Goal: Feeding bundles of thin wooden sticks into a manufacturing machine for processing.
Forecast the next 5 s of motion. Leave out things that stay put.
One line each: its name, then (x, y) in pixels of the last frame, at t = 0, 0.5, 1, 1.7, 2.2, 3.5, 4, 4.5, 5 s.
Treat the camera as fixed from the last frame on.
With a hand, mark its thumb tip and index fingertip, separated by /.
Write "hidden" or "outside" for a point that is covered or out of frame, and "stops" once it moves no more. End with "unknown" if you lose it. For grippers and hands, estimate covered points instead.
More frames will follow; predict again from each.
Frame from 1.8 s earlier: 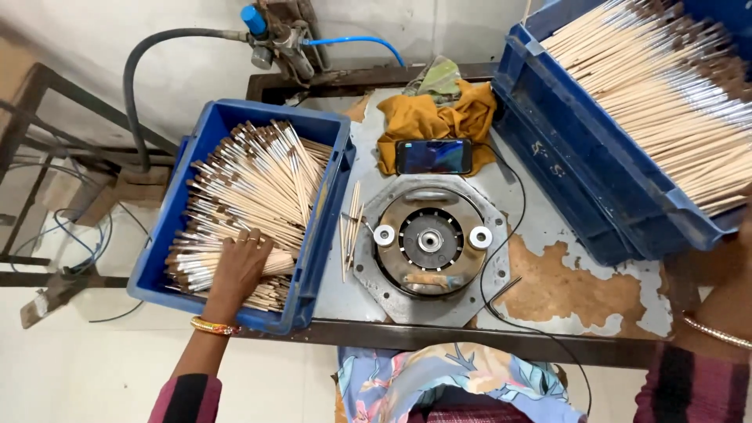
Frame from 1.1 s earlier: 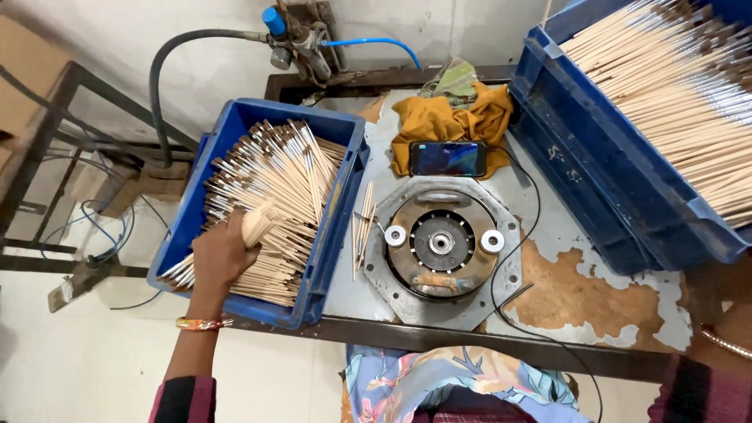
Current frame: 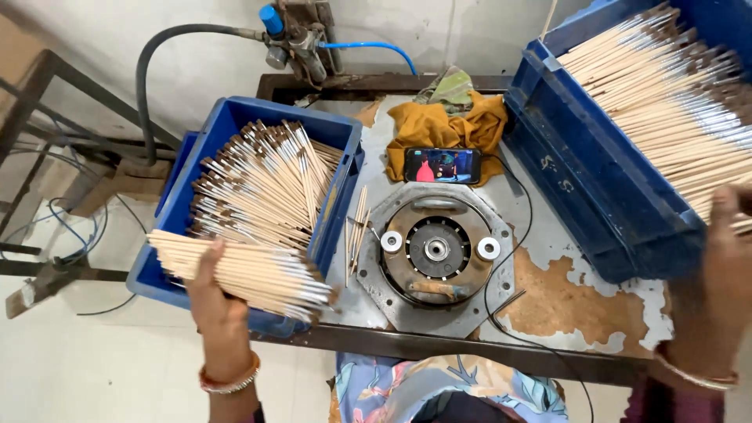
large bundle of wooden-handled brushes: (241, 273) (399, 347) (396, 338) (385, 335) (390, 327) (388, 336) (389, 326) (389, 319) (382, 333)
small bunch of wooden-handled brushes: hidden hidden hidden (442, 239) (440, 275) (438, 244) (437, 233) (409, 291) (431, 245)
left hand: (222, 245)/(226, 240) (401, 317)/(397, 295) (406, 321)/(401, 300) (391, 309)/(381, 295) (409, 313)/(396, 283) (391, 315)/(385, 306) (394, 303)/(388, 294) (405, 315)/(396, 291) (383, 313)/(379, 303)
right hand: (689, 217)/(694, 212) (378, 295)/(371, 274) (407, 309)/(412, 295) (439, 243)/(445, 239) (446, 284)/(436, 271) (443, 253)/(444, 249) (453, 248)/(450, 233) (426, 296)/(418, 279) (450, 251)/(441, 238)

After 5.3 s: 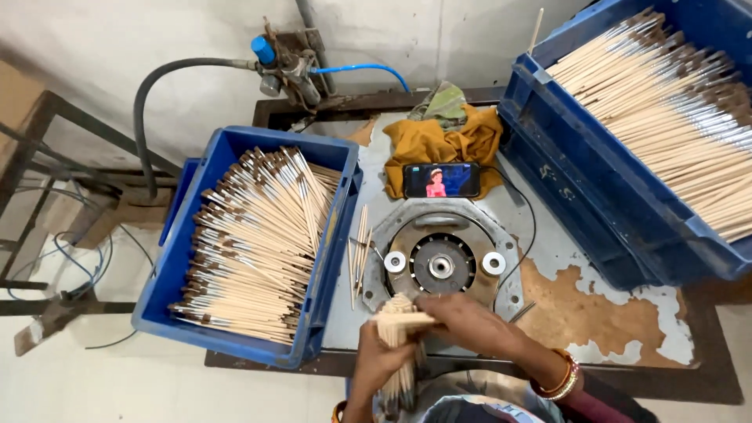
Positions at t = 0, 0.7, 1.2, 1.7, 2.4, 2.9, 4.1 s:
small bunch of wooden-handled brushes: (414, 318) (445, 284) (438, 268) (431, 305) (449, 262) (440, 290) (441, 265)
left hand: (413, 340)/(403, 316) (405, 336)/(386, 316) (394, 335)/(391, 325) (421, 344)/(415, 314) (405, 324)/(394, 310) (405, 342)/(389, 321) (400, 325)/(394, 320)
right hand: (433, 319)/(426, 306) (437, 296)/(431, 275) (455, 273)/(446, 255) (443, 317)/(436, 295) (464, 267)/(459, 255) (431, 304)/(426, 288) (461, 270)/(452, 254)

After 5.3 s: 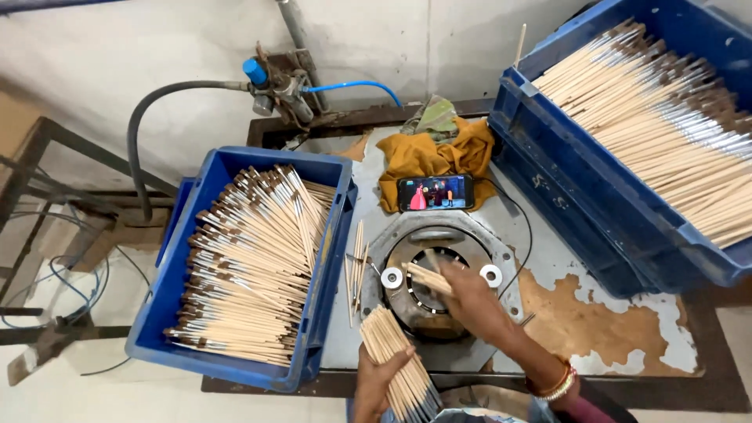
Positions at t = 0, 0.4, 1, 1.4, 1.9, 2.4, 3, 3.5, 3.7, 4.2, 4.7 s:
small bunch of wooden-handled brushes: (438, 282) (440, 278) (427, 334) (433, 279) (446, 302) (435, 274) (432, 279) (437, 318) (442, 278) (425, 316) (437, 283)
left hand: (406, 349)/(397, 337) (399, 343)/(399, 338) (416, 355)/(411, 333) (398, 357)/(389, 343) (413, 352)/(402, 331) (399, 349)/(393, 340) (388, 340)/(388, 335) (420, 354)/(411, 335) (398, 341)/(387, 332) (409, 349)/(399, 331) (389, 346)/(385, 337)
right hand: (442, 294)/(438, 279) (456, 283)/(448, 265) (438, 337)/(430, 320) (450, 282)/(441, 266) (452, 311)/(450, 299) (446, 288)/(439, 272) (451, 281)/(441, 262) (442, 326)/(436, 308) (459, 278)/(450, 266) (431, 335)/(425, 313) (449, 285)/(440, 267)

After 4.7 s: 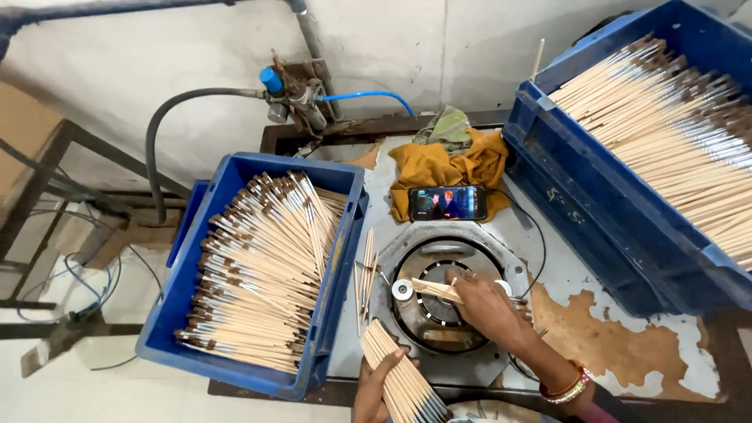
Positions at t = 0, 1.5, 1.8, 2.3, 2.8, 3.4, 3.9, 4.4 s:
large bundle of wooden-handled brushes: (399, 374) (408, 370) (402, 377) (404, 364) (404, 371) (410, 370) (423, 374) (423, 383)
small bunch of wooden-handled brushes: (447, 291) (454, 288) (446, 293) (459, 285) (435, 323) (451, 291) (464, 310) (460, 320)
left hand: (397, 354)/(393, 345) (413, 350)/(404, 341) (408, 361)/(402, 352) (421, 352)/(411, 344) (421, 362)/(412, 342) (408, 351)/(404, 341) (431, 356)/(429, 343) (437, 368)/(427, 347)
right hand: (459, 293)/(450, 275) (466, 292)/(461, 276) (455, 294)/(448, 280) (472, 293)/(463, 277) (441, 332)/(432, 313) (460, 291)/(449, 275) (444, 318)/(447, 318) (440, 326)/(440, 329)

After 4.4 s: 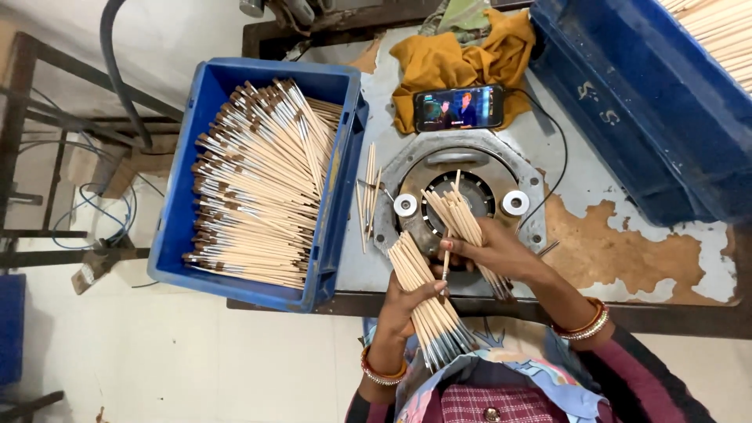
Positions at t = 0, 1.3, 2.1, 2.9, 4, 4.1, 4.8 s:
large bundle of wooden-handled brushes: (428, 298) (390, 257) (390, 291) (402, 293) (393, 287) stops
small bunch of wooden-handled brushes: (468, 237) outside hidden hidden hidden hidden hidden
small bunch of wooden-handled brushes: hidden hidden (475, 184) (418, 256) (464, 188) (445, 195) (489, 194)
left hand: (441, 285)/(432, 264) (413, 264)/(412, 255) (391, 268)/(392, 264) (423, 290)/(416, 268) (405, 276)/(398, 265) (402, 279)/(395, 271) (407, 276)/(399, 267)
right hand: (445, 244)/(446, 247) outside (490, 189)/(484, 198) (439, 245)/(438, 238) (467, 208)/(464, 197) (462, 203)/(459, 185) (469, 221)/(461, 209)

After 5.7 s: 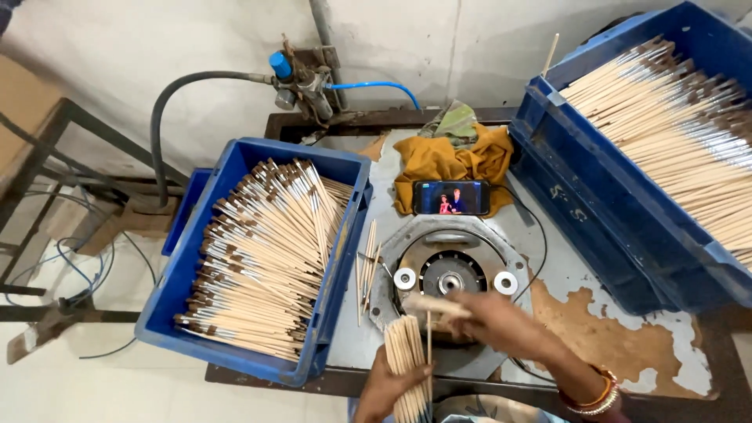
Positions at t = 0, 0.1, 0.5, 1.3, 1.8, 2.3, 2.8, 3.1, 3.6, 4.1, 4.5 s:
small bunch of wooden-handled brushes: (447, 307) (435, 341) (447, 282) (453, 273) (440, 307) (444, 283) (445, 325) (448, 282) (437, 332) (440, 279) (472, 297)
left hand: (426, 367)/(412, 337) (432, 377)/(418, 339) (392, 348)/(393, 338) (398, 343)/(398, 340) (418, 362)/(410, 341) (395, 349)/(399, 345) (422, 360)/(413, 340) (393, 345)/(393, 338) (424, 365)/(417, 333) (401, 353)/(396, 343) (418, 355)/(412, 341)
right hand: (462, 317)/(451, 303) (452, 347)/(445, 334) (464, 281)/(457, 269) (474, 281)/(464, 269) (444, 312)/(440, 293) (465, 286)/(454, 270) (444, 343)/(439, 331) (467, 288)/(456, 270) (449, 334)/(439, 314) (454, 282)/(451, 271) (457, 312)/(451, 297)

